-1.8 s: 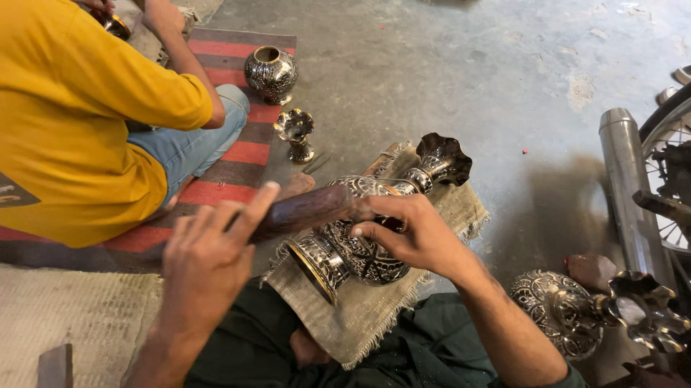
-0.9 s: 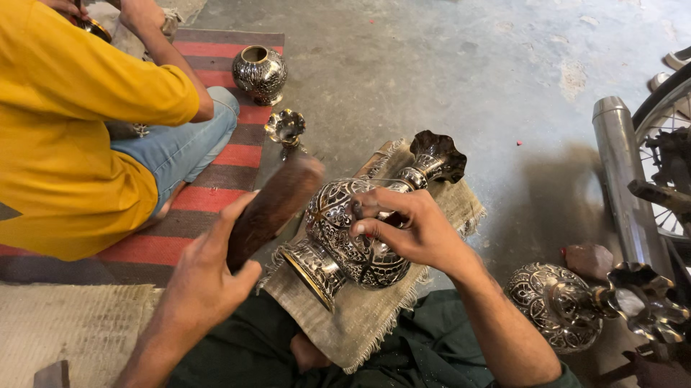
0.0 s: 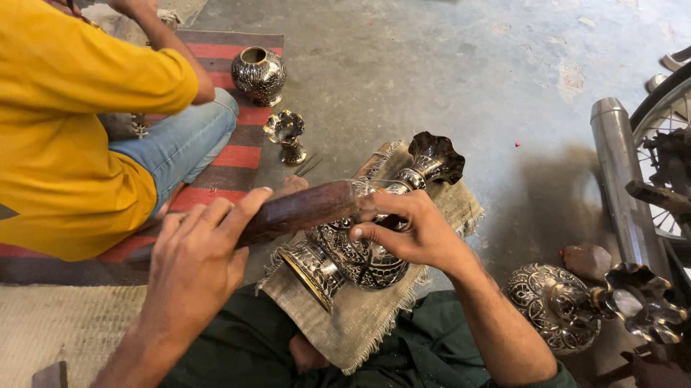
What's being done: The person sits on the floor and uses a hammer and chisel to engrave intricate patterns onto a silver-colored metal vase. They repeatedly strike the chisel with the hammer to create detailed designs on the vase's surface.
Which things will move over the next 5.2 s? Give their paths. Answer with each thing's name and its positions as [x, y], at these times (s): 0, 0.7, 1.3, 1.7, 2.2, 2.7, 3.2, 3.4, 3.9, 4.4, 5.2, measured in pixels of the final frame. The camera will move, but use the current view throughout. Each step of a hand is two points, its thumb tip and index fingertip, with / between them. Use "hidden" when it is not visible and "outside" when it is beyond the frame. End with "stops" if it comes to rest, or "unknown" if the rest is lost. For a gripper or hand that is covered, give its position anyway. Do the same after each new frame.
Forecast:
dark wooden mallet stick: [259, 224] [260, 216] [252, 205] [247, 190] [239, 218] [258, 211] [268, 203] [266, 196] [260, 205] [263, 195] [260, 180]
small metal chisel: [357, 214] [355, 215] [355, 213] [357, 207] [360, 198] [359, 205] stops
left hand: [242, 249]/[261, 186] [258, 249]/[251, 186] [253, 236]/[245, 168] [250, 230]/[236, 155] [223, 243]/[249, 183] [251, 253]/[250, 184] [262, 233]/[278, 164] [260, 229]/[269, 159] [248, 226]/[269, 169] [262, 226]/[265, 160] [257, 207]/[262, 144]
right hand: [355, 233]/[350, 214] [357, 232]/[350, 221] [356, 228]/[349, 222] [354, 222]/[351, 214] [354, 211]/[349, 212] [356, 216]/[351, 201] stops

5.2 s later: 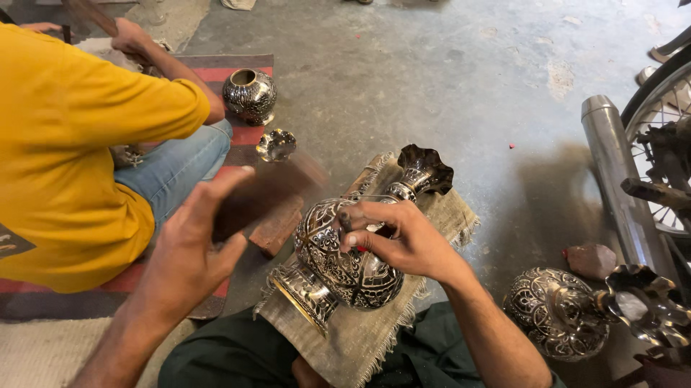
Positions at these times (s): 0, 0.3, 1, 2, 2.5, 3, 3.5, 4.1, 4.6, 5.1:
dark wooden mallet stick: [246, 207] [255, 207] [240, 240] [254, 222] [252, 231] [245, 218] [255, 228] [253, 222] [254, 217] [243, 217]
left hand: [246, 233]/[246, 171] [259, 231]/[256, 168] [243, 276]/[230, 221] [248, 264]/[241, 197] [236, 260]/[249, 202] [247, 255]/[229, 192] [238, 251]/[247, 204] [234, 245]/[249, 196] [244, 247]/[249, 187] [239, 245]/[233, 184]

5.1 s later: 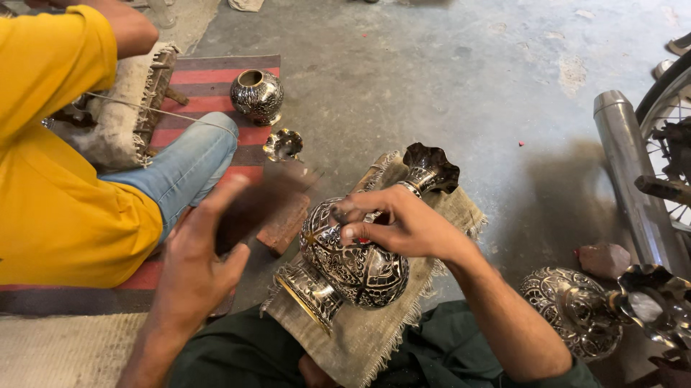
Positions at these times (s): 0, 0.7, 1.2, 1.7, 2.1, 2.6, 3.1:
dark wooden mallet stick: [248, 216] [235, 324] [283, 338] [274, 368] [274, 368] [278, 360] [252, 343]
small metal chisel: [340, 218] [387, 225] [452, 236] [438, 291] [441, 290] [419, 253] [348, 244]
left hand: [246, 244]/[239, 184] [256, 341]/[227, 296] [297, 337]/[281, 306] [311, 272]/[302, 254] [316, 281]/[310, 267] [297, 335]/[275, 313] [282, 351]/[260, 335]
right hand: [345, 233]/[337, 225] [375, 269]/[398, 239] [434, 224]/[441, 242] [429, 283]/[435, 279] [440, 278]/[435, 267] [423, 262]/[415, 245] [354, 259]/[340, 236]

